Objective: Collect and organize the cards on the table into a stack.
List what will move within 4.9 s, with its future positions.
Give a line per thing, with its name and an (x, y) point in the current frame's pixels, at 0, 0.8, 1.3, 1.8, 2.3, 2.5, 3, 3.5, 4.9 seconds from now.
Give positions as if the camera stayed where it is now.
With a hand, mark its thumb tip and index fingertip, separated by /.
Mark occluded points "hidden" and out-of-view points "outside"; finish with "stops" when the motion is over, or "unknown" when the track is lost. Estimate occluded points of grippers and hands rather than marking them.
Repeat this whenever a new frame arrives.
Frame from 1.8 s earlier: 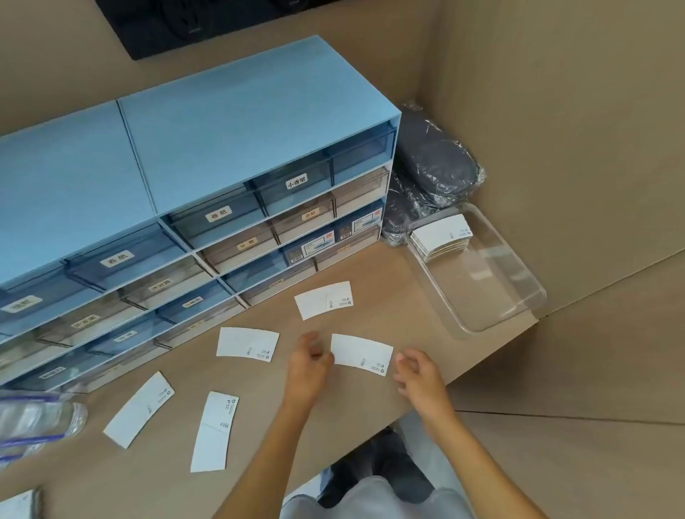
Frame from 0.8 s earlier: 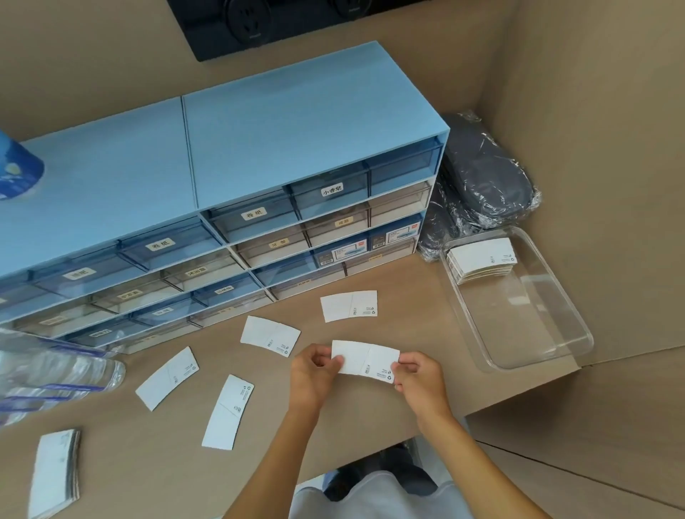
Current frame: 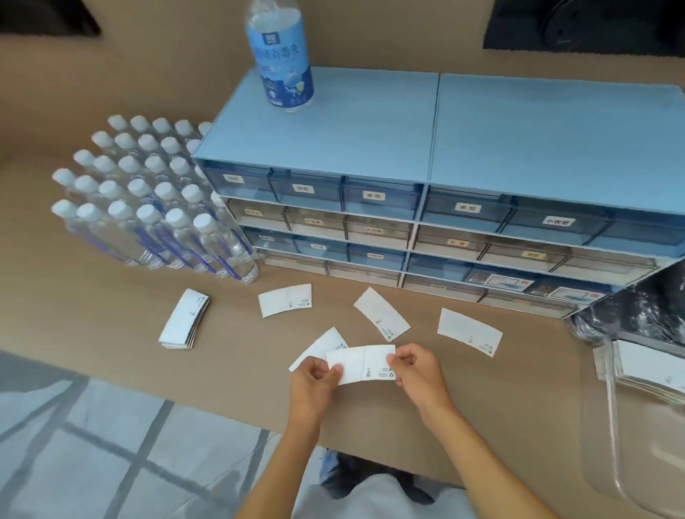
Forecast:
white curved card: (362, 363) (314, 358) (318, 358) (316, 351) (295, 314) (290, 304) (288, 294) (287, 296) (371, 304)
left hand: (338, 366)/(328, 376) (299, 373)/(290, 383) (305, 371)/(294, 386) (303, 364)/(296, 375) (277, 323)/(273, 326) (270, 310)/(264, 313) (267, 295)/(265, 297) (265, 296)/(261, 301) (353, 293)/(348, 294)
right hand: (390, 359)/(392, 363) (338, 345)/(338, 345) (346, 347)/(343, 343) (333, 338)/(336, 341) (316, 309)/(317, 312) (308, 300)/(311, 300) (308, 290)/(311, 291) (304, 293)/(312, 290) (386, 315)/(391, 318)

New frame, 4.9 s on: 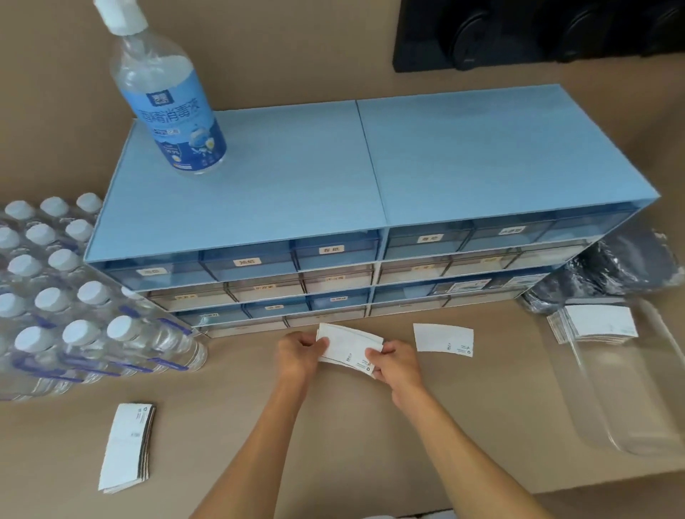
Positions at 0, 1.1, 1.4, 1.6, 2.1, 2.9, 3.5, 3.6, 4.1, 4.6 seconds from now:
white curved card: (349, 347) (370, 348) (384, 349) (402, 349) (454, 342) (449, 338) (448, 339) (449, 341) (439, 346) (388, 398)
white curved card: (345, 364) (364, 367) (379, 369) (400, 370) hidden hidden hidden hidden hidden hidden
white curved card: (444, 339) (444, 339) (444, 339) (444, 339) (444, 339) (451, 358) (450, 360) (451, 361) hidden hidden
left hand: (325, 340)/(321, 344) (348, 335)/(344, 334) (361, 337)/(351, 332) (379, 341)/(371, 337) (432, 336)/(420, 334) (430, 334)/(417, 328) (429, 335)/(414, 333) (431, 335)/(416, 333) (419, 350)/(412, 356) (365, 404)/(356, 409)
right hand: (368, 353)/(375, 356) (384, 358)/(393, 360) (400, 360)/(403, 357) (422, 356)/(426, 357) (473, 345)/(481, 350) (469, 335)/(473, 340) (466, 341)/(469, 337) (467, 342)/(469, 340) (460, 342)/(457, 340) (411, 391)/(411, 392)

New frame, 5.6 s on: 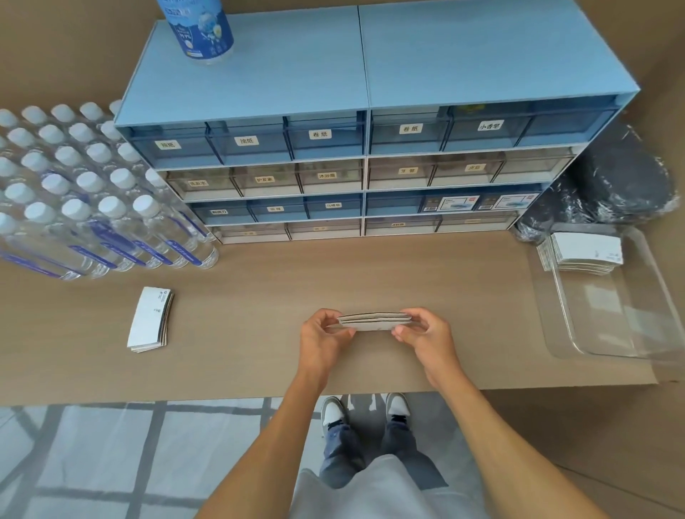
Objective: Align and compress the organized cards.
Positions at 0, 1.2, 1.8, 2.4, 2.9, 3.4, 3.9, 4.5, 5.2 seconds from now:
white curved card: (372, 321) (374, 321) (375, 322) (376, 317) (345, 299) (284, 307) (191, 307) (141, 318) (143, 318)
left hand: (354, 330)/(344, 319) (345, 310)/(356, 308) (346, 313)/(359, 312) (362, 324)/(363, 318) (333, 306)/(330, 314) (271, 318)/(271, 323) (182, 318)/(184, 328) (132, 332)/(133, 347) (136, 328)/(140, 349)
right hand: (395, 331)/(398, 314) (403, 308)/(389, 312) (404, 309)/(388, 315) (394, 324)/(394, 314) (362, 286)/(361, 287) (300, 290)/(300, 293) (202, 282)/(203, 286) (146, 298)/(148, 296) (143, 299)/(149, 290)

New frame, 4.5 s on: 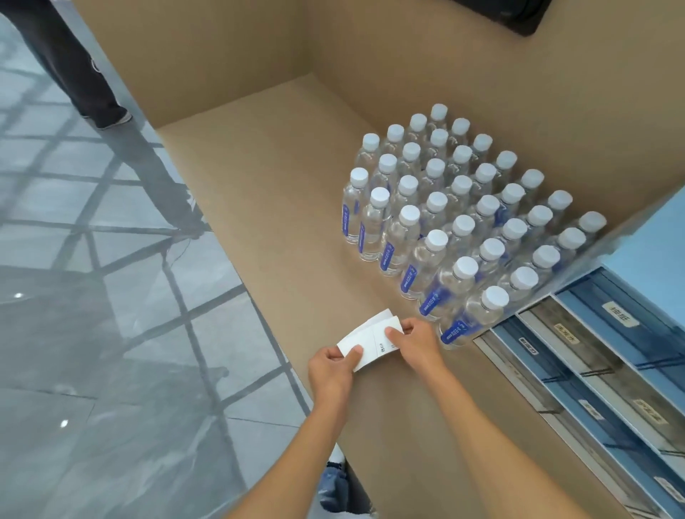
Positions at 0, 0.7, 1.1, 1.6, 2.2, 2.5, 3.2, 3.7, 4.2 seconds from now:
white curved card: (372, 341) (369, 336) (368, 336) (376, 349) (508, 460) outside outside outside outside
stack of white cards: (365, 326) hidden hidden (378, 364) (495, 473) hidden hidden hidden hidden
left hand: (358, 346)/(348, 358) (360, 342)/(346, 358) (359, 341)/(347, 358) (364, 346)/(351, 361) (496, 451)/(477, 450) outside outside outside outside
right hand: (389, 330)/(392, 330) (381, 321)/(389, 315) (381, 321)/(387, 316) (395, 342)/(393, 344) (532, 470)/(528, 467) outside outside outside outside

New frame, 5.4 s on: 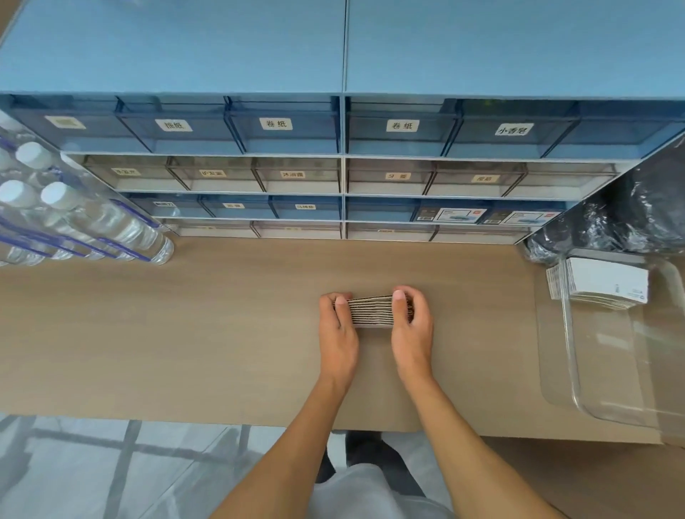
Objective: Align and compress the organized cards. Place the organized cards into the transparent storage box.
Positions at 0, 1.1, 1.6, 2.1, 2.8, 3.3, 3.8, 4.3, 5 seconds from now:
white curved card: (371, 311) (372, 314) (373, 315) (373, 314) (368, 317) (375, 316) (377, 316) (375, 309) (418, 301)
left hand: (339, 298)/(351, 300) (340, 295)/(352, 288) (341, 293)/(349, 280) (344, 294)/(348, 279) (379, 335)/(363, 303) (377, 326)/(361, 306) (368, 328)/(360, 307) (365, 328)/(354, 297) (411, 307)/(400, 300)
right hand: (398, 293)/(393, 290) (406, 298)/(393, 291) (403, 302)/(398, 281) (403, 296)/(408, 274) (402, 309)/(387, 304) (369, 336)/(386, 297) (383, 332)/(386, 305) (386, 327)/(394, 299) (442, 299)/(434, 299)

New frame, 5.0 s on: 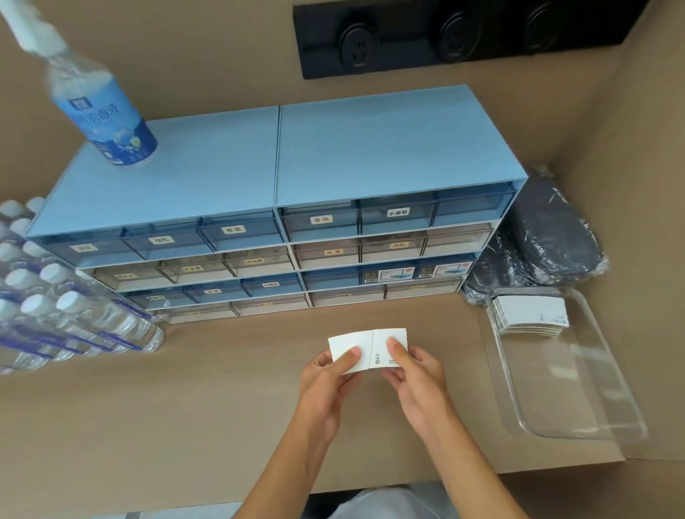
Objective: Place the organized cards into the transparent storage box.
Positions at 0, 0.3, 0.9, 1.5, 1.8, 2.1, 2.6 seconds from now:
white curved card: (368, 349) (388, 343) (518, 355) (579, 349) (556, 348) (544, 342) (541, 341)
left hand: (361, 354)/(355, 350) (379, 347)/(373, 344) (505, 354)/(496, 349) (585, 352)/(582, 360) (563, 351)/(566, 359) (549, 342)/(547, 355) (548, 344)/(549, 354)
right hand: (387, 344)/(382, 345) (411, 343)/(403, 342) (539, 366)/(532, 360) (587, 353)/(573, 360) (564, 348)/(553, 360) (549, 341)/(546, 354) (548, 343)/(546, 360)

